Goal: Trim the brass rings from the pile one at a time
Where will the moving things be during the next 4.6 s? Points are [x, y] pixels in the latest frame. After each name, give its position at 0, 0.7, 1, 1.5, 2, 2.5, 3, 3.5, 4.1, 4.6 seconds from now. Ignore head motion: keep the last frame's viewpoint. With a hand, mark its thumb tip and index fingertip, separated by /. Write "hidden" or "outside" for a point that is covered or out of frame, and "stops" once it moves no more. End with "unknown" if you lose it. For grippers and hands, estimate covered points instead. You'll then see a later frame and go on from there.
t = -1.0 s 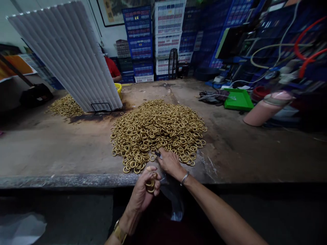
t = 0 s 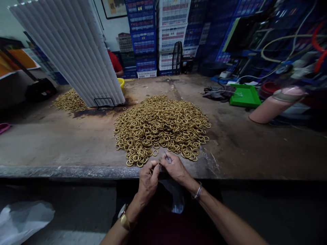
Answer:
small dark trimming blade: [168, 159] [162, 167] [161, 166] [155, 149] [165, 153] [167, 162] [166, 164] [169, 160] [163, 156] [144, 157]
handful of brass rings: hidden hidden hidden [150, 180] [149, 180] hidden hidden hidden [160, 182] hidden
brass ring: [155, 152] [155, 152] [155, 152] [156, 155] [157, 157] [156, 166] [157, 166] [159, 166] hidden hidden
left hand: [160, 165]/[161, 166] [159, 163]/[159, 169] [159, 166]/[158, 172] [152, 166]/[154, 169] [152, 164]/[151, 166] [154, 163]/[155, 166] [158, 166]/[159, 170] [157, 165]/[158, 170] [163, 179]/[163, 186] [168, 204]/[172, 193]
right hand: [160, 159]/[163, 163] [163, 170]/[160, 172] [165, 167]/[161, 165] [155, 151]/[158, 149] [160, 154]/[160, 155] [160, 162]/[160, 163] [158, 162]/[161, 167] [162, 160]/[163, 166] [166, 161]/[164, 158] [146, 158]/[144, 154]

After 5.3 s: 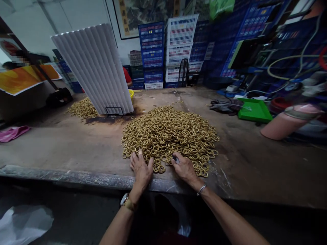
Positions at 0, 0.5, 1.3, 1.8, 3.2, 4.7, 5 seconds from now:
small dark trimming blade: [175, 159] [168, 173] [171, 170] [178, 170] [186, 166] [180, 165] [181, 169]
left hand: [151, 158]/[141, 151] [151, 156]/[147, 151] [145, 155]/[140, 149] [168, 181]/[169, 176] [179, 169]/[178, 174] [170, 171]/[170, 174] [167, 169]/[166, 173]
right hand: [172, 159]/[172, 157] [167, 174]/[166, 170] [173, 174]/[170, 168] [179, 172]/[175, 167] [177, 164]/[177, 168] [172, 167]/[171, 176] [172, 168]/[174, 172]

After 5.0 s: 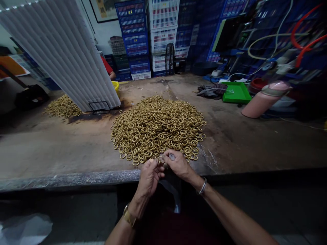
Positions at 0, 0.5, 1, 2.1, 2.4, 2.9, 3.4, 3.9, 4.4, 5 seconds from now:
small dark trimming blade: [171, 157] [170, 156] [169, 159] [164, 168] [164, 161] [162, 168] [174, 153] [170, 149] [171, 155] [173, 155]
brass ring: [161, 161] [160, 165] [160, 164] [159, 165] [159, 168] [157, 166] hidden hidden hidden hidden
left hand: [158, 158]/[158, 162] [159, 161]/[159, 161] [160, 162]/[161, 165] [159, 165]/[159, 167] [158, 166]/[159, 169] [158, 169]/[158, 170] [155, 168]/[156, 172] [156, 165]/[156, 168] [162, 154]/[163, 156] [164, 157]/[165, 163]
right hand: [163, 157]/[165, 160] [161, 157]/[164, 163] [162, 158]/[162, 163] [165, 170]/[162, 172] [167, 165]/[162, 163] [164, 171]/[161, 173] [174, 155]/[171, 152] [174, 153]/[171, 150] [169, 156]/[167, 155] [165, 154]/[166, 158]

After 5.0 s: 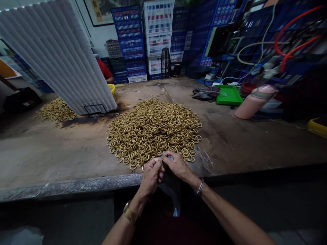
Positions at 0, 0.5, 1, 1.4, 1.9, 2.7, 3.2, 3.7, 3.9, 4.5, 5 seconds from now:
small dark trimming blade: [170, 157] [173, 154] [164, 165] [166, 158] [168, 158] [168, 159] [169, 161] [168, 165] [163, 170] [161, 158] [168, 159]
left hand: [161, 160]/[163, 166] [159, 161]/[160, 166] [159, 161]/[159, 168] [159, 165]/[159, 169] [154, 161]/[154, 167] [158, 166]/[158, 169] [158, 166]/[159, 170] [157, 165]/[158, 170] [157, 166]/[158, 170] [149, 170]/[152, 173] [152, 171]/[151, 170]
right hand: [162, 156]/[163, 161] [164, 156]/[164, 160] [166, 167]/[162, 168] [166, 161]/[164, 164] [160, 160]/[161, 164] [160, 161]/[162, 166] [161, 162]/[162, 167] [163, 164]/[163, 169] [164, 172]/[161, 174] [160, 160]/[160, 158] [164, 159]/[162, 159]

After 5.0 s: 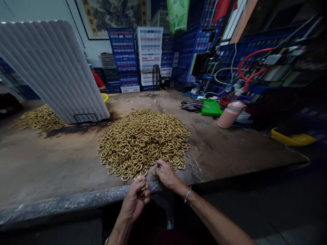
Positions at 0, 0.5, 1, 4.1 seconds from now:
small dark trimming blade: [160, 167] [166, 170] [162, 171] [169, 160]
handful of brass rings: [142, 193] [146, 189] [148, 187] hidden
left hand: [145, 181]/[144, 180] [150, 181]/[149, 175] [152, 173]/[153, 176] unknown

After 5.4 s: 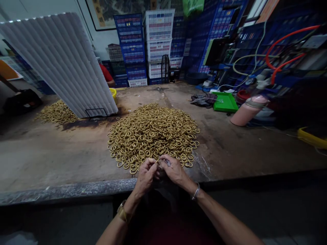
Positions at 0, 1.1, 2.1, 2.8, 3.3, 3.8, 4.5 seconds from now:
small dark trimming blade: [168, 163] [163, 167] [166, 160] [166, 162] [166, 162] [163, 169] [168, 160]
left hand: [158, 163]/[158, 165] [157, 164]/[158, 169] [155, 164]/[154, 169] [156, 167]/[157, 168] [156, 168]/[158, 171] [153, 167]/[154, 172] [148, 168]/[149, 172]
right hand: [160, 161]/[158, 162] [163, 168]/[162, 170] [158, 163]/[158, 167] [158, 162]/[160, 169] [158, 163]/[160, 167] [160, 169]/[159, 173] [167, 161]/[166, 160]

